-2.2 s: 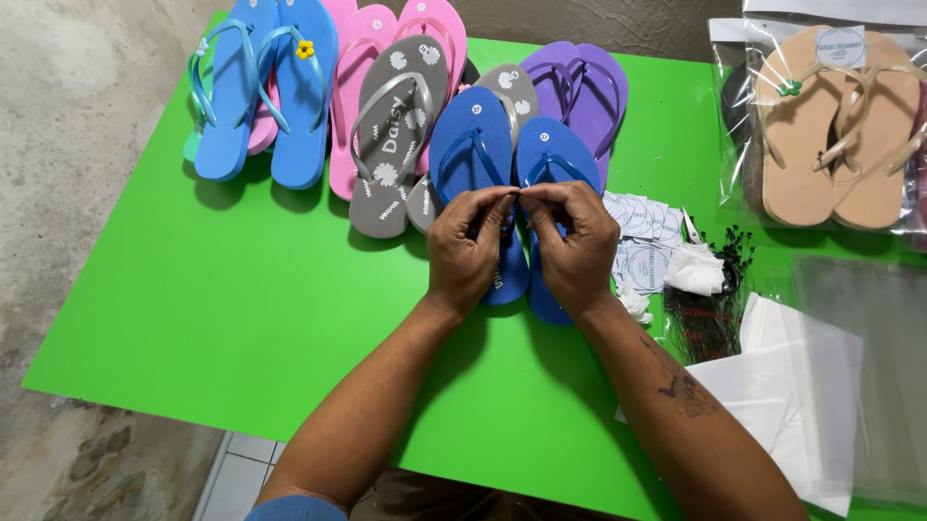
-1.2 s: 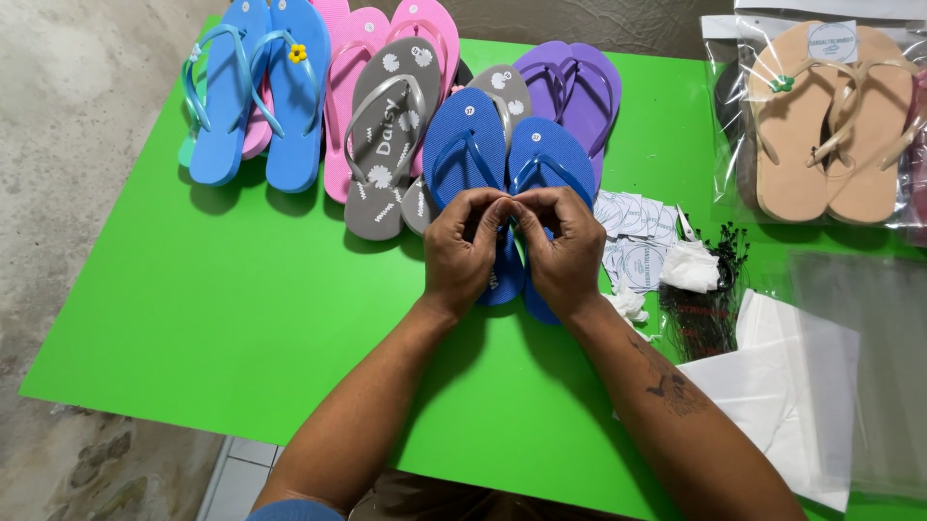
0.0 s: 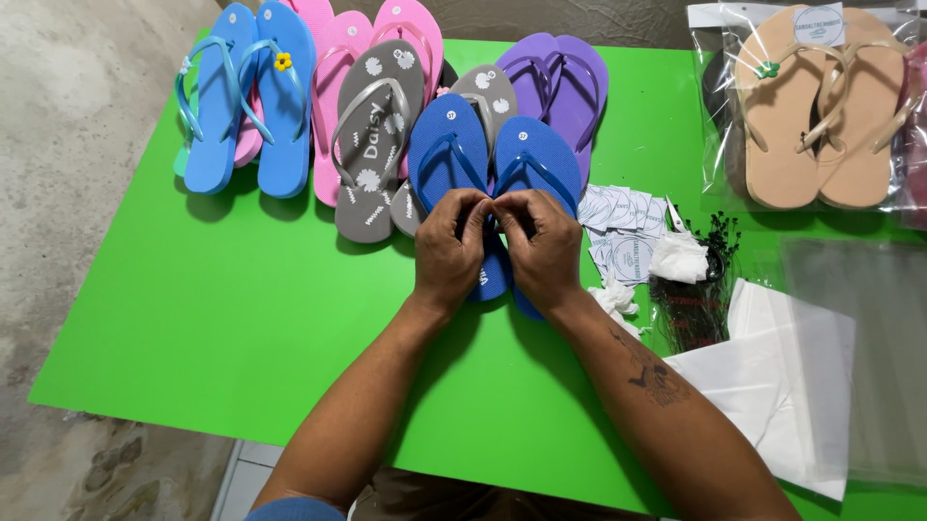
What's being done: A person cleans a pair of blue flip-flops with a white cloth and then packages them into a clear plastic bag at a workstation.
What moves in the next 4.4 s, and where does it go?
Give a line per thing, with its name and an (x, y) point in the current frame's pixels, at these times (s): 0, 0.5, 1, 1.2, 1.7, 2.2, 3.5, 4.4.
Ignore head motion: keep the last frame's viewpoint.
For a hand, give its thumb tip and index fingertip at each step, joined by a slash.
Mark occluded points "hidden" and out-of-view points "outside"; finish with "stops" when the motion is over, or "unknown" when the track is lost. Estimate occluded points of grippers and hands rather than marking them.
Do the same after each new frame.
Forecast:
dark blue flip-flop (left foot): (455, 185) (455, 185) (457, 190) (455, 192) (454, 200) (461, 212) (435, 156) (435, 156)
dark blue flip-flop (right foot): (536, 204) (536, 204) (536, 204) (536, 204) (548, 210) (531, 215) (513, 167) (513, 167)
clear plastic bag with white header: (866, 362) (866, 362) (866, 362) (866, 362) (866, 362) (866, 362) (871, 341) (847, 357)
left hand: (485, 200)/(489, 203) (485, 198)/(487, 203) (509, 217)/(490, 192) (520, 225)/(499, 189) (523, 225)/(495, 188) (506, 221)/(495, 184) (573, 304)/(553, 246) (589, 355)/(593, 328)
right hand: (497, 202)/(496, 207) (498, 204)/(497, 208) (574, 187)/(580, 182) (561, 219)/(577, 202) (570, 200)/(579, 197) (569, 219)/(579, 201) (879, 374)/(867, 368) (853, 347)/(849, 357)

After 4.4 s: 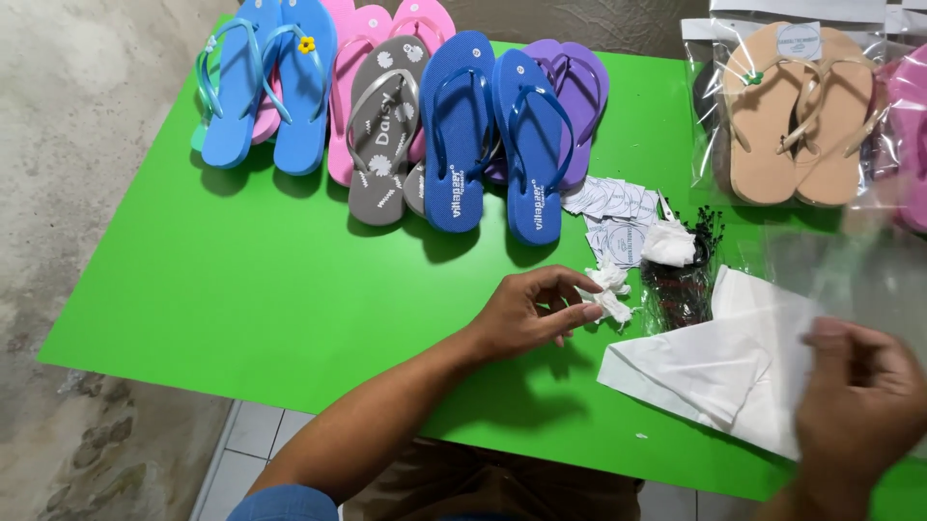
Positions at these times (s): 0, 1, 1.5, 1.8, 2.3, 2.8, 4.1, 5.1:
dark blue flip-flop (left foot): (458, 133) (458, 133) (458, 133) (458, 133) (458, 133) (458, 133) (485, 119) (523, 148)
dark blue flip-flop (right foot): (530, 148) (530, 148) (530, 148) (530, 148) (530, 148) (530, 148) (567, 157) (616, 159)
clear plastic bag with white header: (826, 326) (698, 354) (427, 356) (409, 330) (408, 324) (414, 317) stops
left hand: (594, 317)/(598, 295) (535, 296)/(544, 308) (312, 287)/(293, 313) (334, 272)/(304, 241) (336, 278)/(320, 241) (248, 289)/(215, 243) (518, 197)/(496, 193) (565, 262)/(540, 247)
right hand: (831, 317)/(828, 326) (813, 371)/(824, 386) (552, 338)/(577, 385) (491, 322)/(510, 314) (425, 325)/(443, 276) (442, 318)/(457, 270) (553, 191)/(630, 141) (607, 198)/(645, 172)

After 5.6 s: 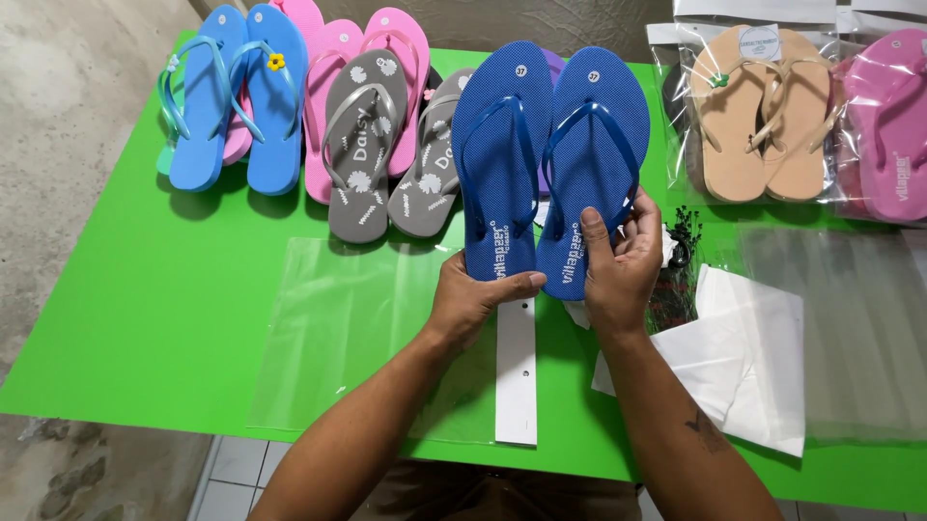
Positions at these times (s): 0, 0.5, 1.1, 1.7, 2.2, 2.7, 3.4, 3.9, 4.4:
dark blue flip-flop (left foot): (501, 165) (569, 207) (598, 264) (724, 250) (656, 276) (637, 274) (596, 280) (554, 286) (527, 292)
dark blue flip-flop (right foot): (592, 174) (644, 269) (635, 348) (727, 351) (671, 368) (650, 363) (594, 374) (548, 370) (517, 381)
left hand: (556, 277)/(523, 257) (533, 336)/(536, 298) (516, 370)/(521, 339) (544, 359)/(516, 287) (516, 350)/(492, 289) (515, 345)/(516, 286) (519, 331)/(512, 272) (513, 359)/(500, 278) (523, 377)/(518, 305)
right hand: (586, 208)/(618, 184) (721, 143)/(686, 160) (683, 248)/(678, 253) (825, 270)/(815, 248) (748, 283)/(737, 285) (717, 278)/(709, 276) (670, 308)/(670, 274) (621, 304)/(616, 319) (599, 335)/(586, 331)

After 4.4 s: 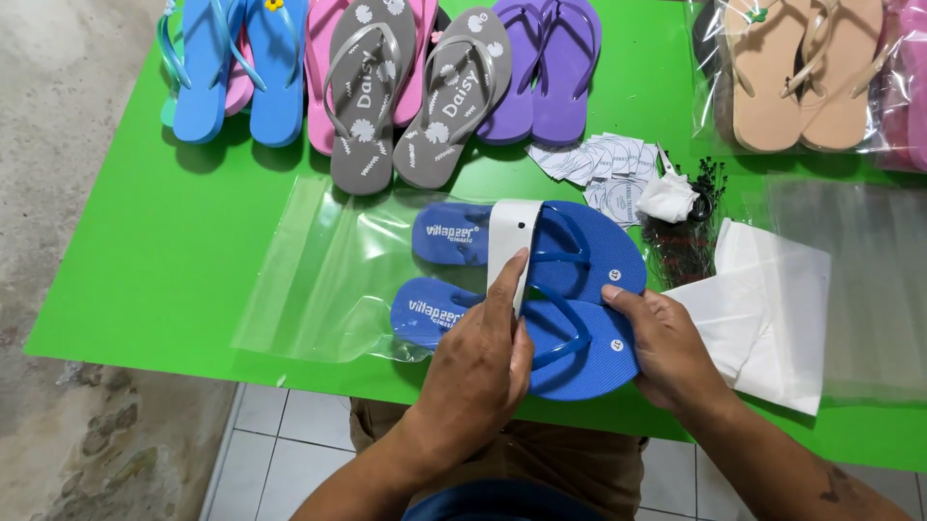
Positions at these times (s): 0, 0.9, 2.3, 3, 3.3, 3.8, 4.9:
dark blue flip-flop (left foot): (533, 246) (494, 252) (470, 271) (453, 261) (443, 270) (438, 268) (412, 264)
dark blue flip-flop (right foot): (521, 336) (491, 332) (478, 348) (459, 342) (450, 337) (444, 346) (414, 329)
clear plastic bag with white header: (388, 279) (382, 271) (374, 304) (357, 293) (353, 291) (360, 292) (413, 308)
left hand: (524, 327)/(520, 252) (513, 280)/(515, 206) (504, 377)/(493, 319) (485, 348)/(470, 292) (487, 354)/(482, 310) (484, 309)/(470, 259) (570, 398)/(572, 352)
right hand: (606, 289)/(594, 287) (564, 304)/(548, 289) (532, 336)/(533, 313) (534, 287)/(534, 325) (530, 284)/(515, 305) (499, 338)/(505, 301) (512, 291)/(517, 305)

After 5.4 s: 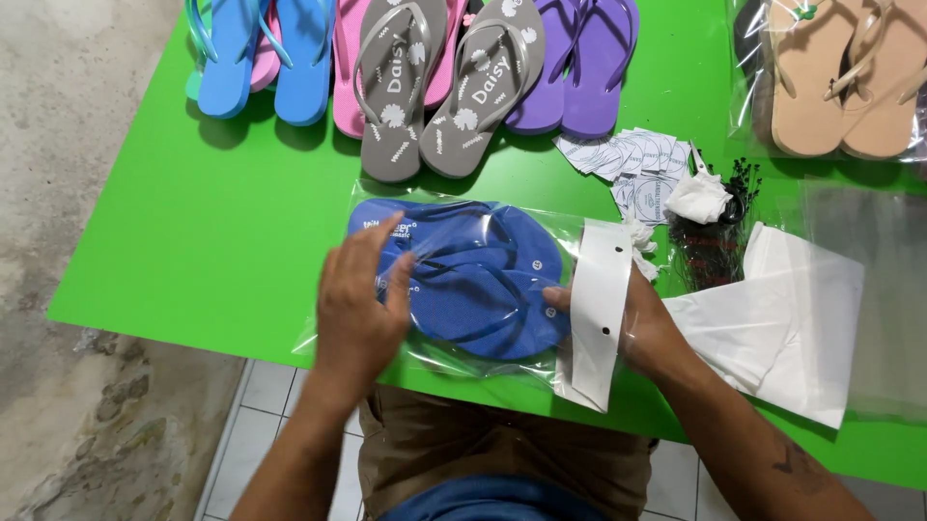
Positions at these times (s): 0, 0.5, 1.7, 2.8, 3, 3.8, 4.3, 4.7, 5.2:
dark blue flip-flop (left foot): (453, 243) (454, 241) (447, 240) (441, 233) stops
dark blue flip-flop (right foot): (455, 304) (451, 326) (449, 325) (438, 314) (434, 313) (429, 312) stops
left hand: (408, 256)/(398, 216) (383, 250)/(388, 216) (361, 272)/(336, 223) (329, 228)/(328, 200) (335, 230)/(335, 197) (397, 279)/(364, 206) (368, 247)/(335, 203) (334, 233)/(318, 193) (398, 278)/(370, 211)
right hand: (540, 295)/(551, 279) (547, 325)/(540, 294) (553, 338)/(525, 292) (556, 337)/(542, 298) (554, 331)/(537, 295) (535, 326)/(534, 262) (534, 327)/(534, 284) (539, 333)/(542, 260) (533, 336)/(541, 261)

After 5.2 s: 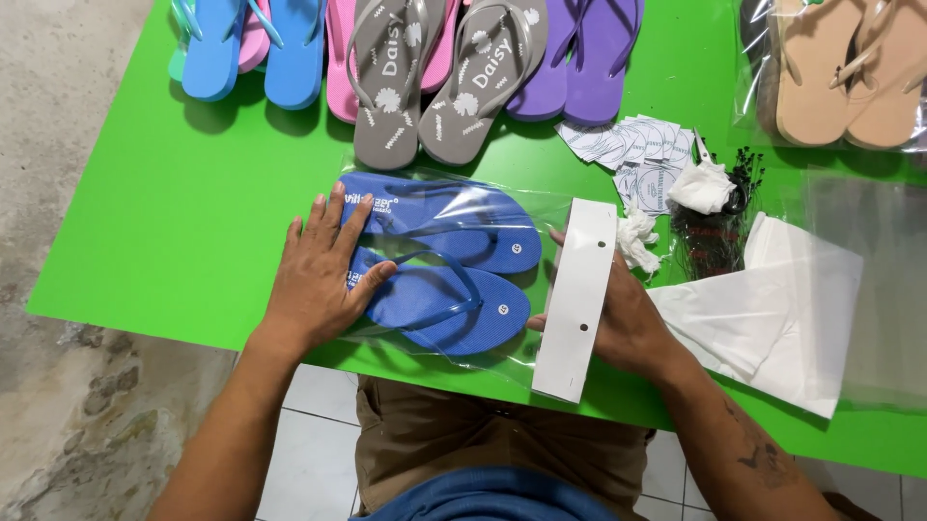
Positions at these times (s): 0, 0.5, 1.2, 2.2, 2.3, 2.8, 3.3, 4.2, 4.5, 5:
left hand: (396, 269)/(367, 200) (402, 278)/(370, 201) (403, 279)/(372, 204) (617, 177)/(625, 165) (616, 174)/(625, 163) (626, 180)/(631, 173) (651, 166)/(648, 165) (632, 188)/(656, 167) (632, 191)/(655, 168) (652, 191)/(648, 181)
right hand: (535, 329)/(544, 253) (508, 327)/(528, 228) (510, 323)/(530, 222) (660, 214)/(696, 171) (659, 212)/(700, 169) (659, 214)/(693, 175) stops

